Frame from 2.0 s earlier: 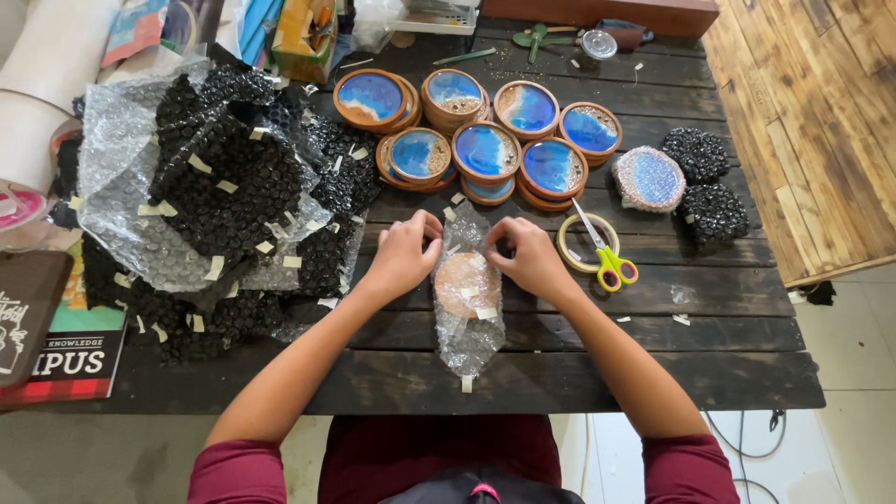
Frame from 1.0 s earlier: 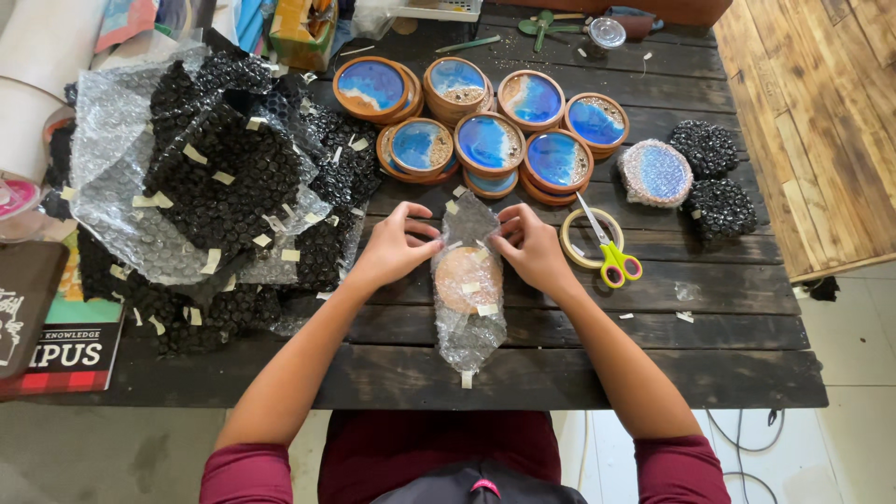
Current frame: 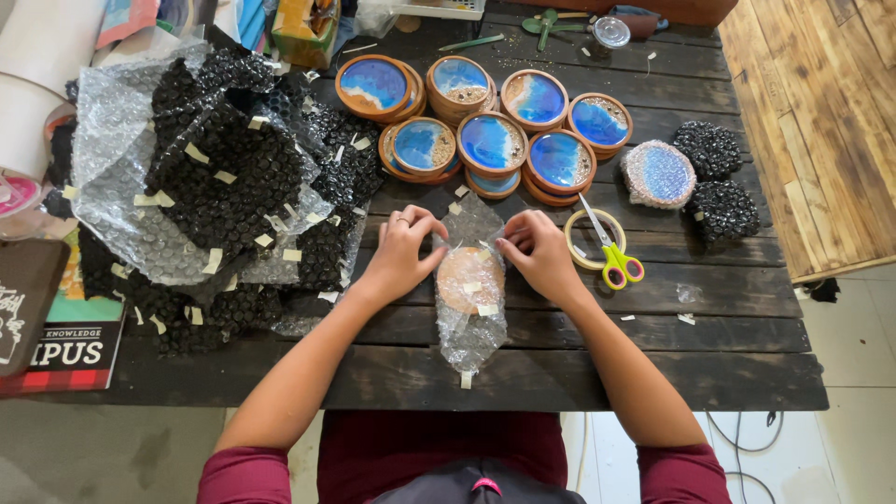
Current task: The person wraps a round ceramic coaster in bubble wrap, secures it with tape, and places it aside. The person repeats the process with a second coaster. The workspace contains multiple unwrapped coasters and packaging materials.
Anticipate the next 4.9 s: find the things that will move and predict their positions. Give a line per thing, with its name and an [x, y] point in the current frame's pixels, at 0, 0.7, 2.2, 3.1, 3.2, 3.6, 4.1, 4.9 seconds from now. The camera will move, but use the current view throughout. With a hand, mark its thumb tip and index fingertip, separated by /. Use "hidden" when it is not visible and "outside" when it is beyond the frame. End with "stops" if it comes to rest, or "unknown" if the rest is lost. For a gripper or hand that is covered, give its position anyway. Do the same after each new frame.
left hand: [442, 253]/[440, 241] [438, 253]/[442, 250] [458, 259]/[448, 220] [457, 257]/[459, 237] [458, 256]/[459, 242] [457, 269]/[462, 254] [463, 294]/[462, 260] [453, 328]/[456, 294]
right hand: [499, 242]/[507, 232] [496, 253]/[492, 247] [501, 250]/[500, 228] [480, 258]/[489, 244] [479, 256]/[485, 247] [485, 265]/[477, 258] [481, 279]/[475, 283] [484, 285]/[462, 277]

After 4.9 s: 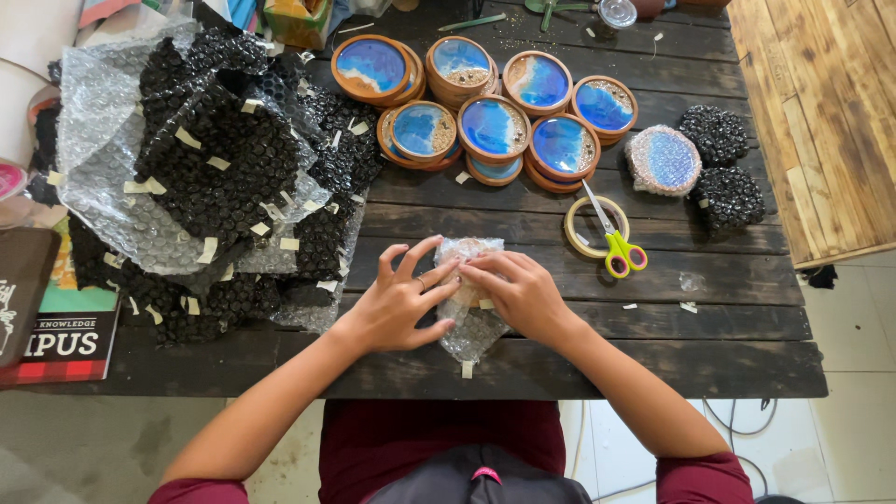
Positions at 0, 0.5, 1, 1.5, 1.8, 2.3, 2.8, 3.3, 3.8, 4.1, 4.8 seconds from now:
left hand: [454, 320]/[458, 285] [443, 316]/[451, 291] [475, 283]/[489, 246] [460, 306]/[485, 283] [475, 303]/[485, 287] [475, 311]/[479, 310] [454, 311]/[477, 314] [466, 382]/[475, 315] [473, 307]/[469, 284] [463, 292]/[466, 271] [462, 292]/[466, 272]
right hand: [486, 276]/[464, 269] [476, 283]/[475, 288] [532, 256]/[502, 247] [526, 266]/[498, 255] [521, 299]/[506, 297] [519, 332]/[503, 324] [493, 352]/[491, 350] [498, 329]/[494, 329] [499, 284]/[498, 289] [496, 286]/[493, 285] [491, 279]/[469, 271]

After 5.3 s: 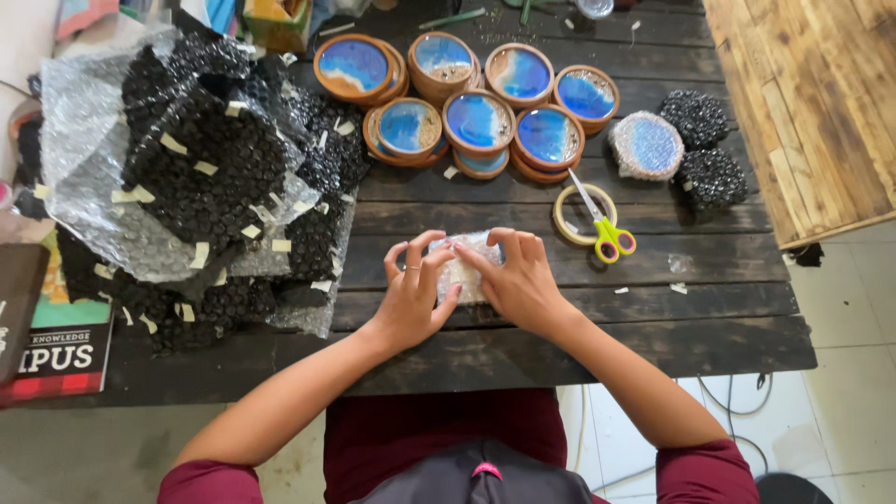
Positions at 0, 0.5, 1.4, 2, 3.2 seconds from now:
round coaster in clear bubble wrap: [465, 267] [467, 269] [472, 262] [470, 222] [475, 239]
left hand: [458, 285]/[452, 258] [459, 290]/[456, 259] [473, 292]/[475, 262] [448, 216]/[452, 202] [465, 255]/[464, 215]
right hand: [484, 274]/[460, 251] [476, 261]/[469, 261] [503, 227]/[485, 200] [498, 230]/[505, 194] [488, 236]/[493, 215]

